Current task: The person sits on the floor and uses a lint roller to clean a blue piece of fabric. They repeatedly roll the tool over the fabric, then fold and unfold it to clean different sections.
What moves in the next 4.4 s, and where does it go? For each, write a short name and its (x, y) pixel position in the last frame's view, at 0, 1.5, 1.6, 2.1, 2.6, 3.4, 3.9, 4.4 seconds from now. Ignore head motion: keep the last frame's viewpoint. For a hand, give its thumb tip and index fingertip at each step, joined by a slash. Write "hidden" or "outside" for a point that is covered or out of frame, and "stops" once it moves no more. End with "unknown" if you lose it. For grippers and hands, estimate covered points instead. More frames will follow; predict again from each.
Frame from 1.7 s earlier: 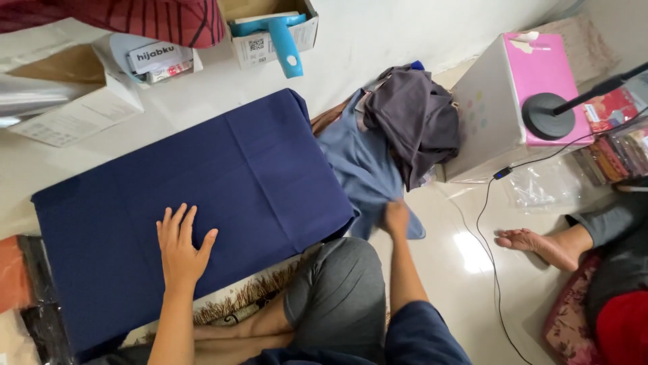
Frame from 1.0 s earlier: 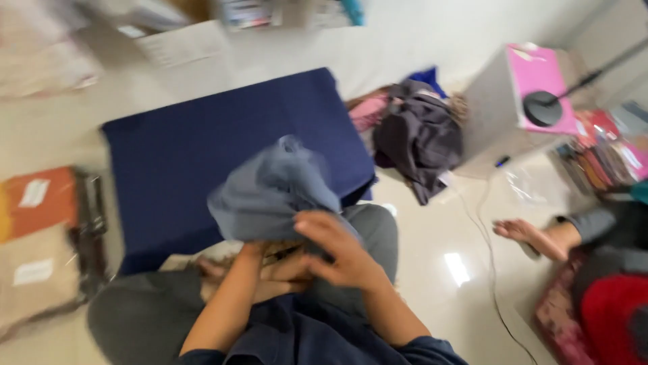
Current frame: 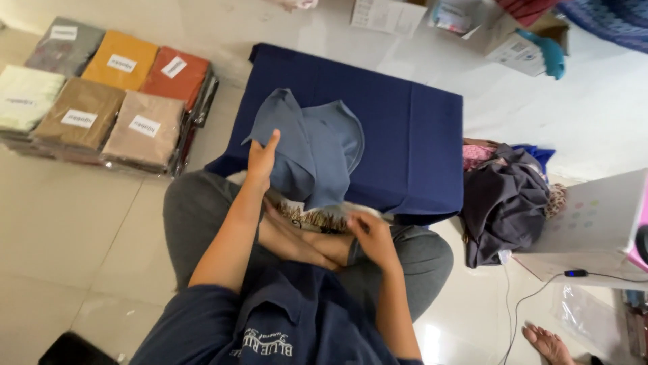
grey-blue fabric scarf: (309, 150) (267, 270) (274, 242) (294, 218) (329, 220) (342, 153) (347, 153) (343, 163)
left hand: (281, 123)/(256, 133) (60, 147)/(31, 133) (118, 119)/(140, 123) (131, 163)/(146, 153) (179, 154)/(169, 133) (268, 71)/(258, 66) (242, 166)/(236, 187) (235, 167)/(236, 169)
right hand: (347, 221)/(346, 216) (385, 273)/(379, 279) (389, 232)/(388, 241) (411, 248)/(410, 246) (582, 222)/(586, 231) (448, 109)/(460, 108) (453, 201)/(441, 212) (426, 208)/(427, 211)

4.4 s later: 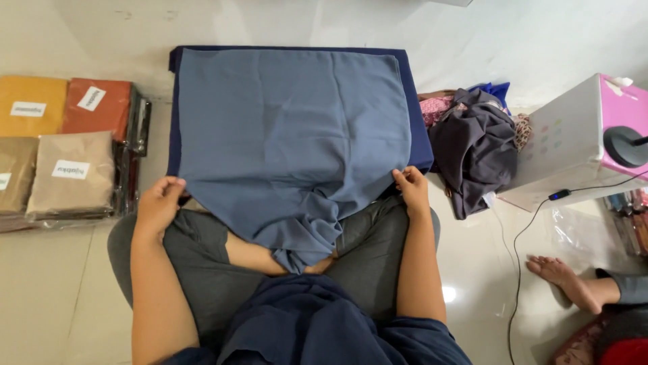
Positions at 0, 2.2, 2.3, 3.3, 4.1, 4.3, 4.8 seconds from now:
grey-blue fabric scarf: (297, 147) (300, 124) stops
teal-handled lint roller: outside outside outside (269, 142) (317, 157) (288, 98) (302, 124)
left hand: (182, 182)/(185, 185) (198, 132)/(189, 120) (201, 134)/(192, 121) (167, 121)/(167, 117) (207, 140)/(190, 122) stops
right hand: (395, 170)/(397, 173) outside outside (285, 166)/(282, 143) (325, 178)/(324, 157) (297, 117)/(298, 98) (310, 147)/(310, 128)

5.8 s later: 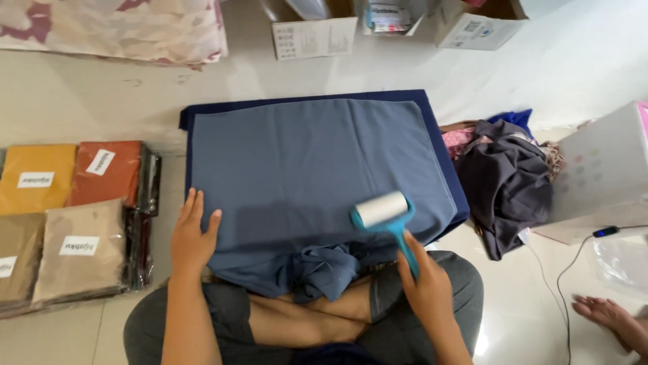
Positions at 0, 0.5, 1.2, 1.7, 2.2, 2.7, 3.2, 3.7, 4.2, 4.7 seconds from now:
teal-handled lint roller: (390, 221) (384, 109) (436, 187) (419, 134) (414, 204) (284, 219) (465, 201) (515, 3) (524, 28) (524, 28)
left hand: (218, 211)/(200, 192) (217, 212)/(200, 194) (215, 213)/(198, 193) (218, 210)/(201, 191) (204, 209)/(194, 193) (213, 220)/(209, 200) (213, 218)/(208, 199) (182, 215)/(181, 200) (193, 257)/(192, 267) (228, 285)/(210, 281)
right hand: (397, 254)/(400, 230) (387, 131)/(393, 117) (441, 218)/(450, 199) (423, 159)/(433, 143) (424, 244)/(427, 218) (313, 224)/(297, 209) (504, 215)/(491, 197) (526, 30)/(538, 9) (492, 194)/(481, 204) (429, 233)/(430, 226)

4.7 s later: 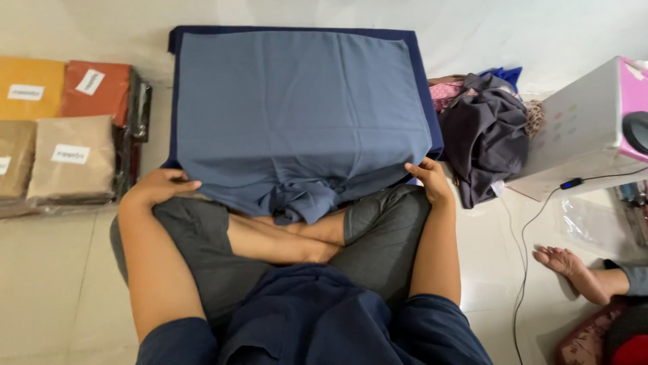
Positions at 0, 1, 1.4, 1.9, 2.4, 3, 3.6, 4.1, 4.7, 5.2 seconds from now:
grey-blue fabric scarf: (302, 120) (300, 126) (314, 95) (312, 110) (314, 96) (313, 107) (309, 109) (315, 104) stops
left hand: (208, 186)/(192, 186) (142, 96)/(146, 100) outside (196, 25)/(191, 28) (195, 49)/(178, 61) (218, 142)/(211, 150) (189, 141)/(190, 146) (187, 148)/(177, 146) (168, 136)/(159, 132) (158, 136)/(150, 132)
right hand: (404, 166)/(406, 160) (473, 114)/(476, 117) (469, 6)/(469, 11) (420, 37)/(424, 39) (450, 70)/(450, 80) (413, 144)/(412, 148) (417, 142)/(418, 148) (447, 142)/(458, 137) outside unknown

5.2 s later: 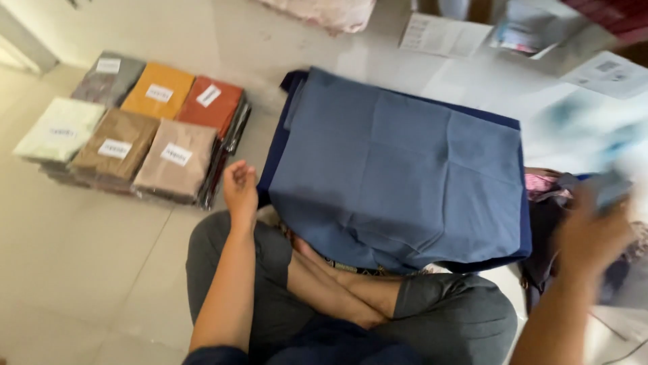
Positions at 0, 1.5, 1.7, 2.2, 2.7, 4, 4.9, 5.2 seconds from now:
teal-handled lint roller: hidden (342, 94) (348, 104) (423, 203) (397, 105) (468, 231) (494, 203) (515, 242)
left hand: (250, 169)/(244, 163) (319, 156)/(304, 137) stops

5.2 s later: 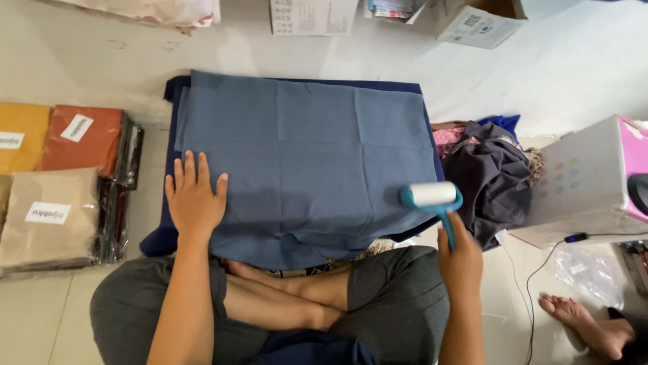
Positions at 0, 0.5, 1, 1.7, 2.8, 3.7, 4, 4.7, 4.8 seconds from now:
grey-blue fabric scarf: (309, 167) (309, 167) (309, 167) (322, 181) (324, 189) (313, 158) (311, 151) stops
teal-handled lint roller: (436, 205) (418, 98) (513, 4) hidden hidden (504, 2) hidden hidden hidden
left hand: (224, 177)/(201, 156) (225, 180)/(202, 160) (228, 176)/(205, 156) (191, 247)/(185, 252) (142, 153)/(137, 162) (197, 83)/(188, 84) (183, 82)/(172, 74) (208, 216)/(204, 216) (207, 213)/(199, 214)
right hand: (440, 230)/(448, 212) (426, 109)/(430, 98) (536, 35)/(541, 13) (453, 211)/(449, 216) (490, 169)/(495, 165) (422, 93)/(431, 98) (448, 109)/(452, 104) (433, 208)/(430, 205) (441, 211)/(437, 210)

